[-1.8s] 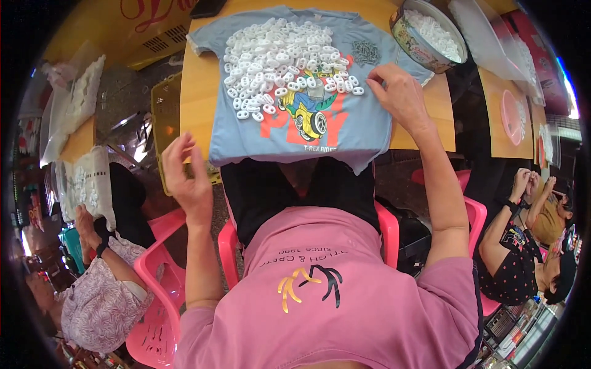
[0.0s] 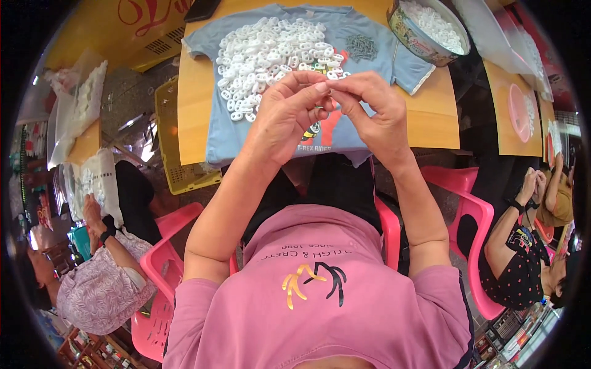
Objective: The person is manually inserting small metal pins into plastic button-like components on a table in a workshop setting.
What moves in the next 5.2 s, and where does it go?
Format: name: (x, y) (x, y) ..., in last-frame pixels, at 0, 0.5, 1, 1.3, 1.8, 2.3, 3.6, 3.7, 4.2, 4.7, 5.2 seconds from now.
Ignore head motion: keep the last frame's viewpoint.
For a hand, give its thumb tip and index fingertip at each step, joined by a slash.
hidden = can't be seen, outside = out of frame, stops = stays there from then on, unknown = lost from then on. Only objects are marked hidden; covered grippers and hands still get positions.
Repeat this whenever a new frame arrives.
white oval plastic piece: (327, 87) (330, 87) (334, 99) (336, 102) (335, 105) (331, 106) (306, 136) (309, 141) (284, 144) (240, 142) (270, 121)
white oval plastic piece: (260, 110) (260, 110) (260, 110) (260, 110) (260, 110) (260, 110) (260, 110) (260, 110) (260, 110) (262, 107) (288, 104)
small metal pin: hidden hidden hidden (341, 99) (339, 103) (336, 108) (312, 139) hidden hidden hidden (276, 122)
left hand: (320, 85)/(323, 79) (318, 91)/(322, 84) (327, 101)/(330, 95) (334, 105)/(334, 104) (333, 108)/(332, 107) (332, 106)/(330, 107) (304, 137)/(303, 137) (306, 142)/(306, 142) (282, 147)/(285, 146) (237, 145)/(240, 144) (269, 125)/(272, 119)
right hand: (342, 94)/(337, 80) (342, 94)/(335, 80) (350, 90)/(340, 81) (349, 92)/(339, 88) (345, 95)/(337, 94) (339, 97)/(336, 97) (318, 141)/(322, 135) (319, 146)/(323, 140) (296, 141)/(297, 141) (270, 107)/(273, 98) (300, 101)/(297, 95)

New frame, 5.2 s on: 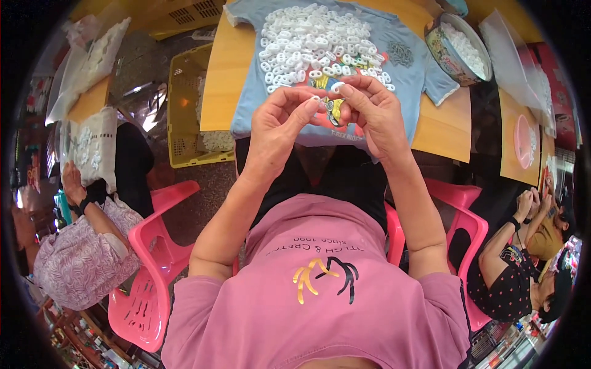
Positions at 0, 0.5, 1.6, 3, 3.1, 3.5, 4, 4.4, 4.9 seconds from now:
white oval plastic piece: (315, 99) (333, 95) (341, 97) (208, 157) (204, 154) hidden hidden hidden hidden
white oval plastic piece: (337, 87) (351, 95) (347, 94) (208, 157) (204, 154) hidden hidden hidden hidden
small metal pin: (321, 101) (339, 98) hidden hidden hidden hidden hidden hidden hidden
left hand: (316, 102)/(316, 97) (331, 97)/(331, 93) (340, 96)/(338, 99) (209, 157)/(214, 150) (206, 153)/(208, 150) (199, 147)/(187, 146) (205, 137)/(195, 121) (294, 107)/(301, 91) (279, 94)/(282, 85)
right hand: (347, 87)/(341, 82) (355, 101)/(348, 87) (352, 103)/(349, 91) (410, 79)/(409, 75) (418, 80)/(420, 77) (410, 83)/(413, 79) (411, 77)/(414, 73) (413, 77)/(416, 74) (397, 66)/(398, 63)

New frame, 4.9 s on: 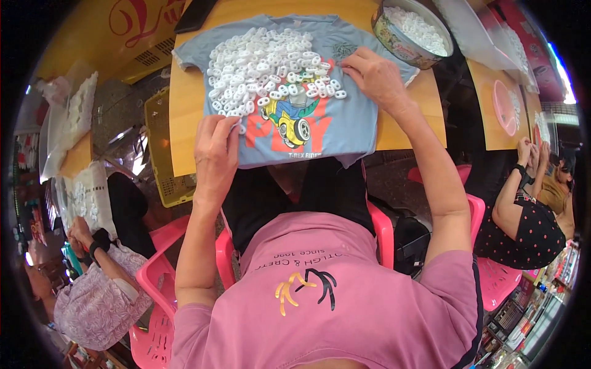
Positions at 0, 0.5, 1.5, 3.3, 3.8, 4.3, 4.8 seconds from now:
white oval plastic piece: hidden hidden hidden (318, 95) (315, 103) (324, 108) (321, 108)
left hand: (234, 129)/(235, 120) (238, 122)/(237, 116) (291, 81)/(294, 77) (311, 100)/(315, 98) (314, 105)/(311, 104) (323, 110)/(320, 112) (323, 110)/(318, 112)
right hand: (348, 68)/(348, 64) (357, 68)/(353, 60) (351, 86)/(350, 80) (327, 100)/(322, 92) (342, 89)/(331, 81) (337, 95)/(329, 99) (332, 99)/(327, 102)

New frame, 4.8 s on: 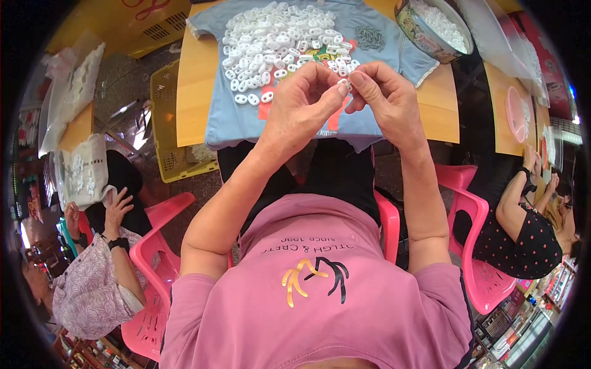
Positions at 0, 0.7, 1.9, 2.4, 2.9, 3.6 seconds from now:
white oval plastic piece: (344, 85) (333, 84) (284, 133) (215, 162) (256, 110) (289, 98)
white oval plastic piece: (267, 97) (267, 97) (267, 97) (265, 97) (281, 93) (301, 90)
small metal pin: (349, 79) (337, 82) hidden (220, 159) (263, 106) hidden
left hand: (346, 87)/(340, 89) (332, 87)/(330, 87) (285, 138)/(283, 138) (211, 163)/(212, 162) (254, 113)/(257, 108) (285, 100)/(288, 101)
right hand: (356, 76)/(349, 80) (346, 83)/(348, 79) (291, 134)/(295, 132) (273, 98)/(272, 90) (289, 97)/(284, 89) (315, 91)/(306, 79)

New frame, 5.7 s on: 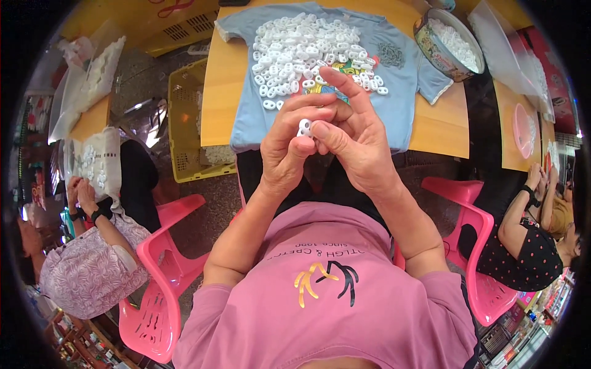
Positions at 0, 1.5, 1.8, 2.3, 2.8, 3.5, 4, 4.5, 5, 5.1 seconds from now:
left hand: (306, 141)/(327, 111) (178, 140)/(167, 133) (225, 127)/(213, 108) (306, 123)/(313, 104) (312, 118)/(320, 103) (339, 109)/(346, 92) (404, 82)/(402, 77) (405, 73)/(401, 74) (403, 72)/(401, 69) (403, 74)/(403, 69)
right hand: (320, 128)/(326, 74) (407, 78)/(408, 75) (402, 68)/(404, 64) (405, 73)/(408, 71) (411, 70)/(411, 67) (412, 73)/(405, 62) (413, 76)/(407, 59) (411, 75)/(415, 56) (412, 74)/(408, 71) (412, 74)/(408, 72)

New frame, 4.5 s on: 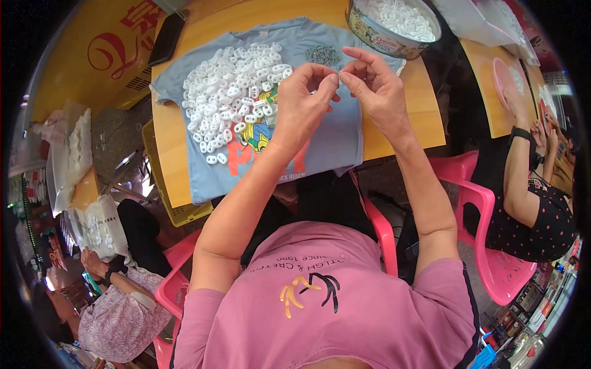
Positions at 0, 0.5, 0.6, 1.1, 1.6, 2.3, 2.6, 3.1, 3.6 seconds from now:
right hand: (344, 77)/(344, 52) (345, 75)/(342, 72) (346, 74)/(343, 73) (351, 73)/(345, 76) (350, 71)/(342, 76) (343, 76)/(341, 77) (344, 77)/(342, 76) (348, 79)/(346, 78) (346, 80)/(344, 80)

